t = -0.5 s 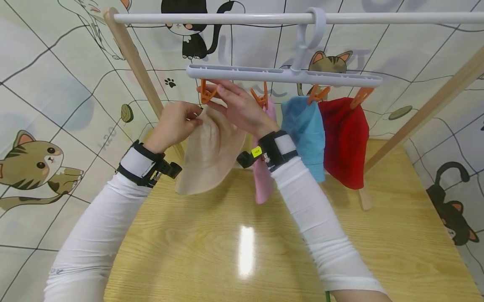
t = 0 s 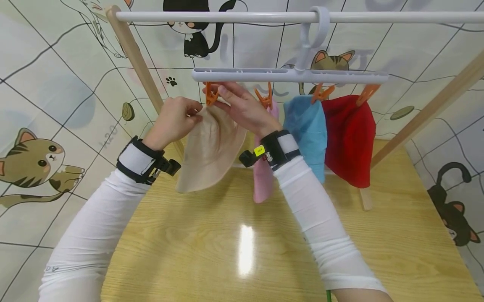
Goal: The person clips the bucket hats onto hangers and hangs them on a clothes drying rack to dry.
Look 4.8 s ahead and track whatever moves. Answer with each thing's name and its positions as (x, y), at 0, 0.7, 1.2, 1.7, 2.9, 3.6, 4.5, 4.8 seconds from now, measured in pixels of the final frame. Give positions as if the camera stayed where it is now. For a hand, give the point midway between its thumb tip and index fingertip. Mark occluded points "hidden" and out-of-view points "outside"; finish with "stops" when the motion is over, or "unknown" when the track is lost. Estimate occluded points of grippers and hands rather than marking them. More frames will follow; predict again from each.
beige bucket hat: (209, 149) (211, 149) (212, 150) (214, 150) (212, 144) (205, 140) (211, 139) (212, 142)
left hand: (204, 115) (206, 114) (208, 116) (210, 117) (207, 110) (196, 108) (199, 129) (201, 135)
right hand: (215, 84) (217, 86) (217, 87) (220, 90) (248, 143) (256, 166) (270, 185) (271, 187)

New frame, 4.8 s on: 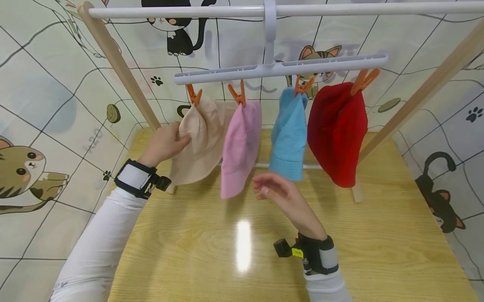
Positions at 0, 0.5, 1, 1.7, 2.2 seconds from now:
left hand: (188, 135) (186, 142) (186, 158) (184, 175) (185, 185)
right hand: (261, 185) (263, 189) (263, 194) (267, 201) (273, 203)

